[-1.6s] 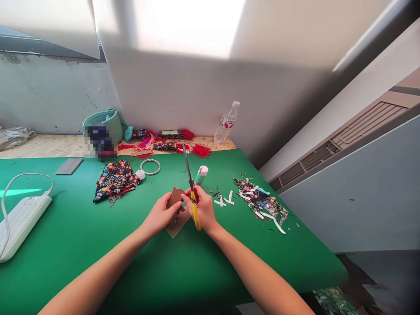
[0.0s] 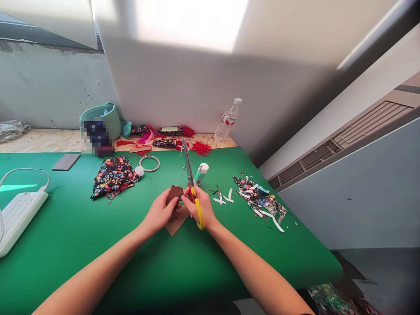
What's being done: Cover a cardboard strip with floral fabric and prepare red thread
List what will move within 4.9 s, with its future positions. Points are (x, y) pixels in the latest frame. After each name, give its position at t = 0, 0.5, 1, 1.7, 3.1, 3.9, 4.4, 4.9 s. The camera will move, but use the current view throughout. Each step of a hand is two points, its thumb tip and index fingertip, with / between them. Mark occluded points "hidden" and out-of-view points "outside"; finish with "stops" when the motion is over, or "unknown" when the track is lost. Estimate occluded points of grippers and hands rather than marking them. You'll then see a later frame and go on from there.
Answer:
red and yellow scissors: (192, 188) (193, 187) (197, 185) (198, 186) (200, 187) (206, 189) (194, 202) (192, 210)
floral fabric-covered cardboard strip: (175, 197) (175, 198) (175, 197) (175, 199) (174, 202) (174, 195) (156, 174) (161, 173)
left hand: (181, 198)/(180, 198) (182, 202)/(180, 199) (183, 202)/(182, 193) (187, 208)/(183, 193) (182, 199)/(182, 196) (164, 187)/(175, 189) (161, 180)/(155, 177) (165, 177)/(160, 178)
right hand: (180, 195)/(185, 196) (178, 196)/(186, 195) (179, 194)/(186, 192) (179, 195)/(187, 192) (181, 195)/(187, 193) (194, 188)/(192, 196) (195, 199)/(185, 215) (197, 205)/(183, 227)

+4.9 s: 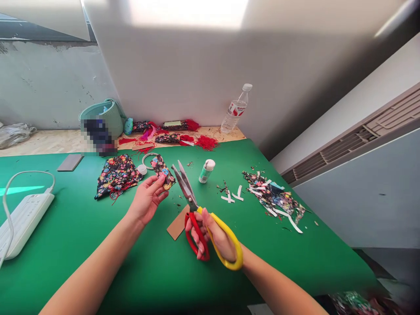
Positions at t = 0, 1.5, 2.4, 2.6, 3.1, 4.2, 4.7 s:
red and yellow scissors: (197, 212) (192, 219) (192, 216) (192, 216) (190, 215) (193, 212) (195, 212)
floral fabric-covered cardboard strip: (163, 172) (165, 175) (167, 177) (168, 177) (167, 177) (178, 185) (180, 187)
left hand: (167, 176)/(163, 177) (170, 178)/(166, 181) (171, 181)/(167, 182) (172, 181)/(168, 183) (171, 181)/(167, 183) (181, 190)/(177, 191) (184, 192)/(180, 195)
right hand: (202, 207)/(188, 230) (187, 219)/(193, 245) (206, 217)/(187, 237) (204, 215)/(188, 238) (204, 218)/(187, 237) (207, 217)/(187, 232) (192, 216)/(191, 235)

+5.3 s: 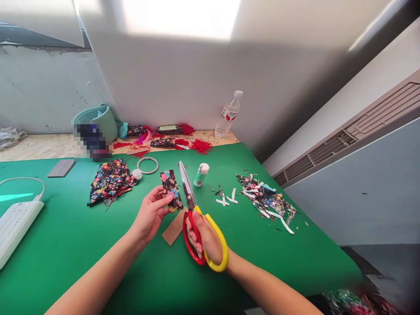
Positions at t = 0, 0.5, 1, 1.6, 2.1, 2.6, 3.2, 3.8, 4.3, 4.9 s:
red and yellow scissors: (194, 210) (194, 210) (194, 210) (189, 215) (189, 218) (188, 220) (187, 223) (185, 222) (188, 221) (188, 219)
floral fabric-covered cardboard strip: (171, 191) (170, 193) (169, 192) (168, 184) (163, 180) (158, 177) (159, 180) (160, 181) (168, 187) (168, 186)
left hand: (176, 195)/(171, 190) (176, 194)/(173, 189) (176, 193)/(171, 188) (173, 192)/(167, 183) (166, 186)/(159, 182) (161, 183)/(154, 181) (164, 186)/(155, 185) (164, 185)/(155, 185) (172, 192)/(161, 194) (171, 191)/(155, 173)
right hand: (193, 208)/(188, 227) (183, 215)/(189, 231) (180, 219)/(186, 228) (189, 224)/(183, 235) (200, 230)/(181, 237) (200, 224)/(181, 242) (191, 238)/(184, 247) (200, 235)/(180, 245) (183, 237)/(189, 253) (194, 235)/(182, 240)

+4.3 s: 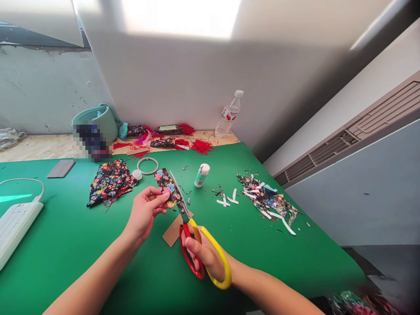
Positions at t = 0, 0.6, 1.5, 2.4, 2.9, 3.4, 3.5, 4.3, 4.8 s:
floral fabric-covered cardboard strip: (168, 188) (168, 187) (176, 194) (179, 195) (175, 187) (170, 183) (170, 184) (165, 185) (165, 185)
left hand: (172, 193)/(161, 195) (172, 192)/(155, 173) (179, 200)/(163, 178) (182, 202)/(170, 178) (176, 197)/(172, 182) (169, 200)/(173, 183) (169, 200)/(173, 183) (170, 192)/(168, 187) (171, 191)/(166, 187)
right hand: (183, 239)/(189, 254) (195, 236)/(183, 241) (181, 232)/(188, 246) (175, 228)/(182, 242) (180, 220)/(184, 231) (180, 220)/(187, 236) (180, 221)/(188, 237) (181, 222)/(190, 238) (174, 234)/(187, 242)

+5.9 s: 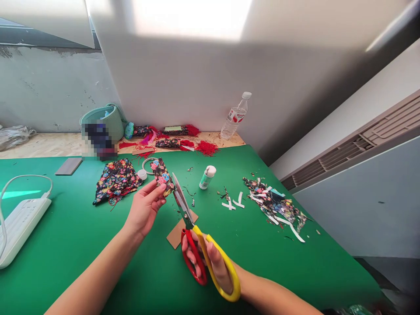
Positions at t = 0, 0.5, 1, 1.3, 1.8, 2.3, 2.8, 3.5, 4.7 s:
red and yellow scissors: (192, 228) (193, 230) (193, 231) (193, 230) (197, 220) (199, 216) (199, 213) (199, 211) (204, 213)
left hand: (168, 185)/(164, 182) (171, 187)/(166, 184) (171, 188)/(168, 185) (170, 187)/(166, 185) (171, 188)/(167, 185) (166, 186)/(163, 184) (160, 189)/(162, 184) (158, 188)/(160, 184) (164, 187)/(164, 185)
right hand: (210, 241)/(186, 248) (197, 248)/(190, 258) (179, 262)/(191, 259) (179, 242)/(196, 258) (187, 232)/(197, 251) (202, 237)/(193, 235) (192, 221)/(206, 217) (197, 216)/(208, 215) (194, 226)/(207, 225)

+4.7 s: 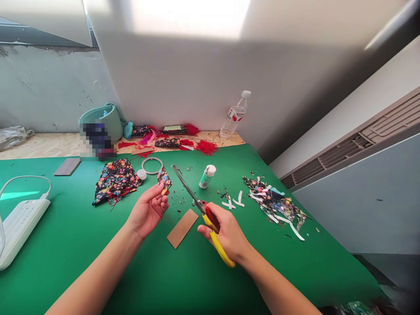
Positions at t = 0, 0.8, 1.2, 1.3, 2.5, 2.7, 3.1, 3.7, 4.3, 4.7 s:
red and yellow scissors: (204, 213) (203, 209) (203, 209) (203, 209) (203, 217) (200, 223) stops
floral fabric-covered cardboard strip: (164, 180) (164, 182) (164, 184) (164, 184) (164, 182) (170, 185) (171, 188) (173, 189) stops
left hand: (164, 187)/(164, 184) (160, 188)/(159, 192) (159, 189)/(159, 193) (159, 190)/(159, 193) (170, 189)/(166, 187) (173, 192)/(169, 185) (171, 193)/(171, 193) (174, 192)/(171, 189) (178, 195)/(173, 186) (179, 196)/(173, 182)
right hand: (194, 226)/(207, 224) (200, 215)/(208, 207) (197, 215)/(208, 209) (197, 215)/(208, 209) (206, 217)/(196, 236) (203, 220)/(195, 243) (203, 218)/(194, 240) (204, 215)/(193, 238) stops

